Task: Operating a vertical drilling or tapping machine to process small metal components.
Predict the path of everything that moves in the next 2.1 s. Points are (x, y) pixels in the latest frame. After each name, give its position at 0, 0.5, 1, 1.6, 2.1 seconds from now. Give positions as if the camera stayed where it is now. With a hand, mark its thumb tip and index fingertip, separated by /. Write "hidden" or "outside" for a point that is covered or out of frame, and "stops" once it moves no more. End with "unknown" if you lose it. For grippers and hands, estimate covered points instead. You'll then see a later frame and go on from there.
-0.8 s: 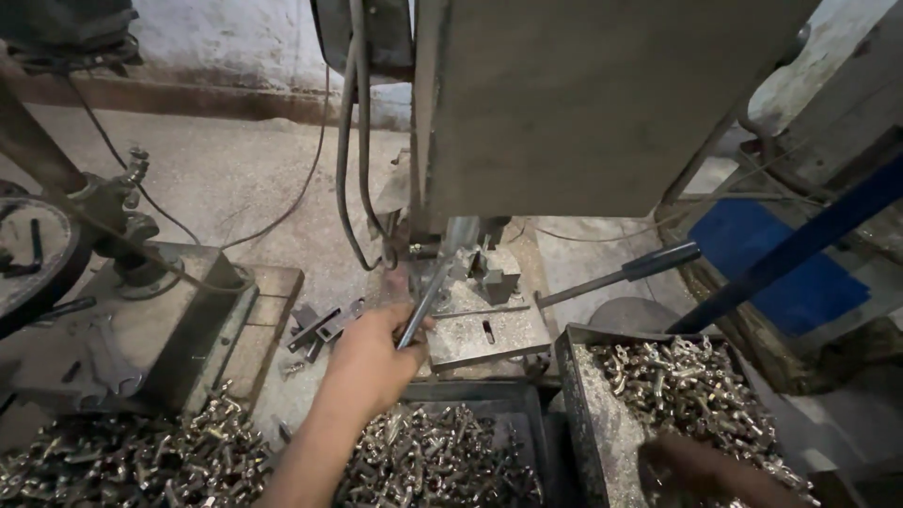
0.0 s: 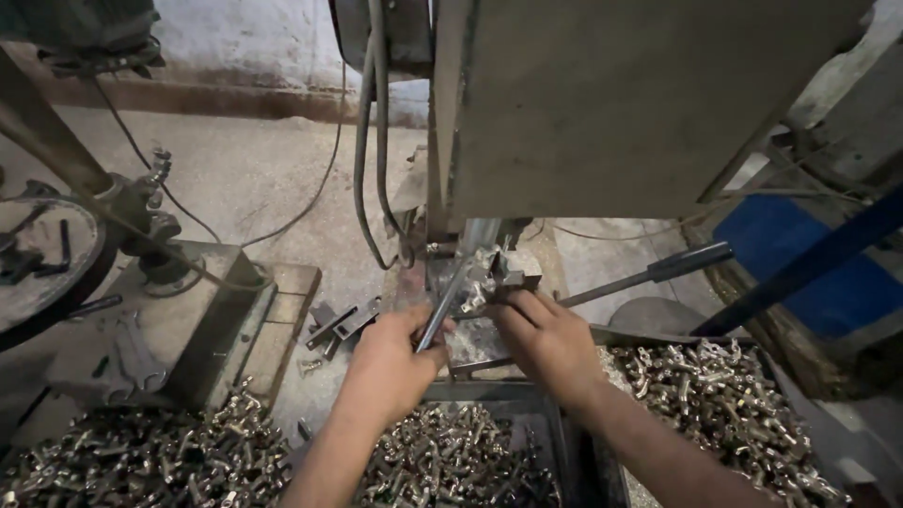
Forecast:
steel clamp lever rod: (442, 309) (443, 311) (440, 308) (483, 353) (482, 355)
feed lever with black grip: (646, 275) (646, 275) (646, 275) (651, 279) (644, 307)
small bent metal fitting: (477, 296) (490, 292) (508, 278) stops
left hand: (442, 354)/(445, 327) (441, 353)/(446, 330) (443, 353)/(444, 329) (512, 361)/(522, 360) (507, 356)/(518, 350)
right hand: (508, 335)/(497, 313) (494, 335)/(485, 309) (498, 340)/(494, 323) (672, 229)/(693, 207) (682, 280)/(685, 283)

